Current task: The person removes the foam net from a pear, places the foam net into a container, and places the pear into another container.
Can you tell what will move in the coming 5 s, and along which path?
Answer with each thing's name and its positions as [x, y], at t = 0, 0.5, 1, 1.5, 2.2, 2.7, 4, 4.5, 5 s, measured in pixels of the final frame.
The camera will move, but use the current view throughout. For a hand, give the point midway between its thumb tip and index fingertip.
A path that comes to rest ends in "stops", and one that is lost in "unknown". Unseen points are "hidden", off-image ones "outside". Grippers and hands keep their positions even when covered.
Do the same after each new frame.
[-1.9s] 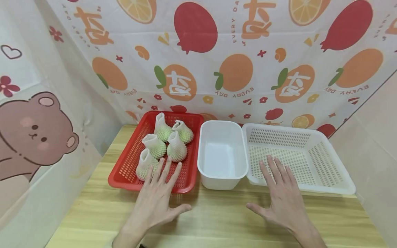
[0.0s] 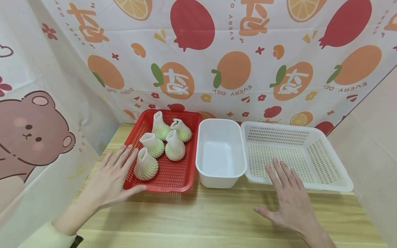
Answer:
green pear: [146, 168] [146, 168] [148, 166] [152, 167] [154, 169] [154, 171] [148, 167] [155, 172] [171, 185]
white foam net: [146, 165] [146, 165] [148, 162] [153, 162] [157, 166] [158, 168] [151, 162] [157, 167] [173, 181]
left hand: [133, 169] [131, 163] [135, 164] [142, 165] [144, 170] [143, 171] [139, 165] [148, 169] [164, 180]

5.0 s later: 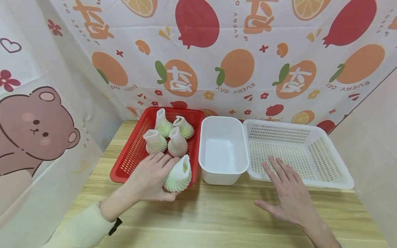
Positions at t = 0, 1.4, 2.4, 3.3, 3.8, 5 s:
green pear: [177, 180] [210, 225] [212, 228] [215, 219] [219, 204] [225, 196]
white foam net: [179, 176] [215, 221] [216, 225] [217, 217] [219, 203] [225, 196]
left hand: [168, 176] [202, 223] [204, 226] [207, 217] [209, 204] [212, 195]
right hand: [250, 182] [247, 186] [246, 189] [237, 194] [229, 196] [216, 197]

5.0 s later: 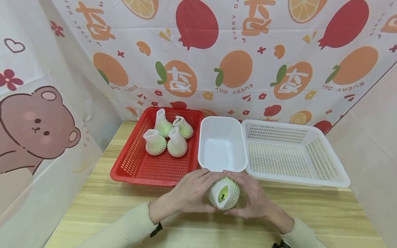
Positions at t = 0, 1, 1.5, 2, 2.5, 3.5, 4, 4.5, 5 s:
green pear: [224, 194] [234, 193] [238, 192] [238, 192] [232, 191] [224, 195] [222, 196] [218, 195] [219, 193]
left hand: [211, 193] [206, 197] [202, 197] [205, 199] [211, 200] [216, 198] [216, 197] [211, 197] [209, 194]
right hand: [215, 195] [224, 194] [230, 193] [230, 195] [224, 194] [217, 199] [215, 201] [218, 200] [225, 192]

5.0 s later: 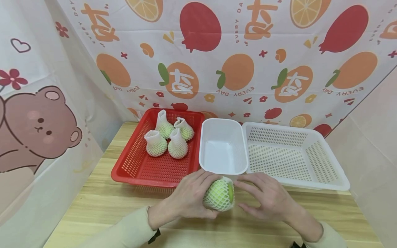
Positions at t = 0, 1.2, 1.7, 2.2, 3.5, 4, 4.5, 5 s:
green pear: [220, 194] [226, 191] [228, 191] [235, 186] [273, 172] [277, 173] [279, 170] [281, 166]
white foam net: [218, 194] [223, 192] [226, 192] [230, 187] [230, 160] [234, 161] [232, 157] [229, 166]
left hand: [210, 196] [215, 191] [217, 190] [218, 183] [219, 161] [224, 157] [220, 156] [218, 156]
right hand: [226, 194] [220, 192] [223, 192] [228, 188] [268, 175] [272, 175] [274, 173] [274, 168]

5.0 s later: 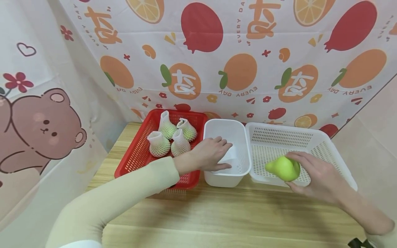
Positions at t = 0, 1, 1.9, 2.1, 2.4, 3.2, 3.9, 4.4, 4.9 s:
green pear: [285, 168] [282, 158] [270, 155] [267, 157] [267, 158] [271, 161] [269, 166] stops
left hand: [221, 157] [206, 170] [195, 181] [194, 182] [194, 182] [194, 182] [192, 181] [187, 179] [173, 169]
right hand: [278, 170] [273, 161] [260, 157] [257, 159] [256, 159] [261, 163] [265, 162] [266, 154] [263, 155]

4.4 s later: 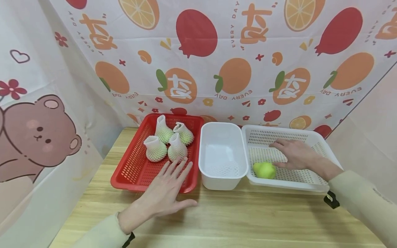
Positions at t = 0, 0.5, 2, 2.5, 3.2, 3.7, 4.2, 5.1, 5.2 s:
pear in white foam net: [177, 149] [177, 149] [177, 149] [177, 149] [179, 150] [182, 151] [186, 152] stops
left hand: [184, 183] [171, 173] [159, 148] [162, 146] [166, 151] [170, 152] [175, 154] stops
right hand: [262, 156] [260, 157] [252, 184] [251, 188] [250, 188] [251, 188] stops

